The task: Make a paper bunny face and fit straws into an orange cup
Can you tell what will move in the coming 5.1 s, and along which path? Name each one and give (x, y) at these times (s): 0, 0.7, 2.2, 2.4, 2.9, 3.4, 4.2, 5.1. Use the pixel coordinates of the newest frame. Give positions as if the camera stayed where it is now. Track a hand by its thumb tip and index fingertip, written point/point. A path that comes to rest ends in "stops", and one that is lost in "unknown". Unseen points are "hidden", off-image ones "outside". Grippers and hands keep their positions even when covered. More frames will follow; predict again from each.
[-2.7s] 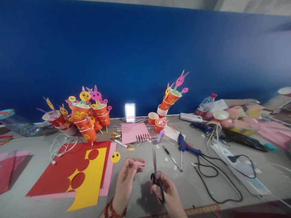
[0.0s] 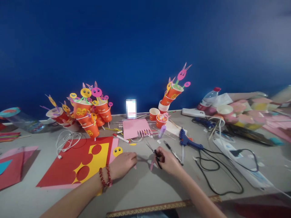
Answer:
black-handled scissors: (155, 153) (152, 163) (148, 183) (148, 183) (150, 182) (153, 184) (166, 165) (166, 166)
pink paper bunny ear: (135, 167) (141, 169) (140, 175) (140, 175) (140, 175) (141, 175) (140, 167) (139, 165)
left hand: (136, 162)/(135, 166) (140, 169)/(141, 173) (143, 172)/(140, 175) (142, 171)/(141, 174) (143, 169)/(143, 174) (144, 170)/(143, 174) (142, 164)/(139, 172) (134, 165)/(140, 163)
right hand: (158, 161)/(159, 158) (142, 168)/(146, 165) (151, 192)/(154, 188) (150, 190)/(154, 188) (149, 188)/(156, 187) (149, 188)/(158, 187) (163, 170)/(172, 174) (172, 170)/(172, 166)

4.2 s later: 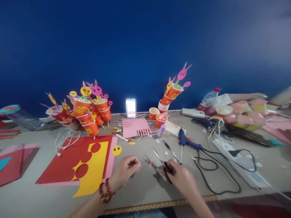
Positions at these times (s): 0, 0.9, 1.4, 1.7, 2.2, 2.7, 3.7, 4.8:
pink paper bunny ear: (139, 166) (137, 163) (137, 162) stops
pink paper bunny ear: (150, 165) (150, 165) (146, 163) (144, 162) (141, 160) (141, 163) stops
pink paper sheet with notched edge: (135, 127) (135, 127) (135, 127) (135, 127) (135, 127) (135, 127) (130, 114) (115, 120)
left hand: (141, 162)/(138, 170) (132, 163)/(139, 162) (132, 171)/(139, 164) (131, 174)/(139, 165) (132, 174)/(139, 164) (116, 137)/(120, 136) (114, 119)/(116, 121) (100, 137)/(104, 129)
right hand: (161, 169)/(170, 173) (170, 169)/(171, 165) (151, 172)/(145, 168) (147, 170)/(139, 166) (148, 168)/(140, 167) (150, 159)/(146, 163) (149, 154)/(147, 156) (134, 123)/(136, 120)

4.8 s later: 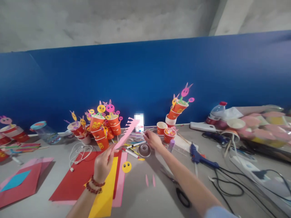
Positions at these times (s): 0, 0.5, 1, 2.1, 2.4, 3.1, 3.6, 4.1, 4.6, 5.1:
pink paper sheet with notched edge: (126, 135) (143, 148) stops
white marker with blue tip: hidden (175, 182) (170, 179) (168, 181) (168, 177) (162, 179) (159, 180) stops
small white marker cap: hidden (161, 174) (149, 181) (138, 182) (138, 183) (138, 185) stops
left hand: (113, 151)/(116, 143) (143, 167)/(140, 156) (154, 182)/(149, 182) (137, 182)/(146, 178) (137, 184)/(147, 177) (139, 183)/(149, 180) stops
right hand: (144, 138)/(144, 134) (176, 183)/(173, 183) (150, 174)/(157, 187) (157, 178)/(159, 183) (159, 176)/(161, 181) (153, 178)/(154, 181) (151, 178)/(152, 183) stops

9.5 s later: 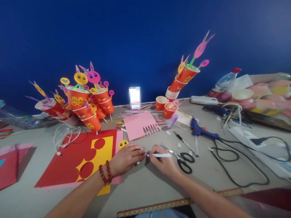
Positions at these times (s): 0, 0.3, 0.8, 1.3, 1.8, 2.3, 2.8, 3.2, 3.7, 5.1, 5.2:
white marker with blue tip: (160, 156) (160, 156) (160, 156) (160, 156) (161, 156) (167, 151) (165, 155) (170, 154) (166, 155) stops
small white marker cap: (138, 163) (138, 162) (138, 163) (138, 163) (138, 163) (138, 164) (139, 164) (143, 164) (143, 164) (142, 158) (142, 158)
right hand: (152, 155)/(153, 158) (152, 157)/(154, 161) (153, 158)/(154, 161) (153, 159)/(155, 162) (153, 159)/(155, 162) (157, 149)/(158, 152) (156, 150)/(153, 151) (159, 152)/(161, 155) (157, 155)/(158, 158) stops

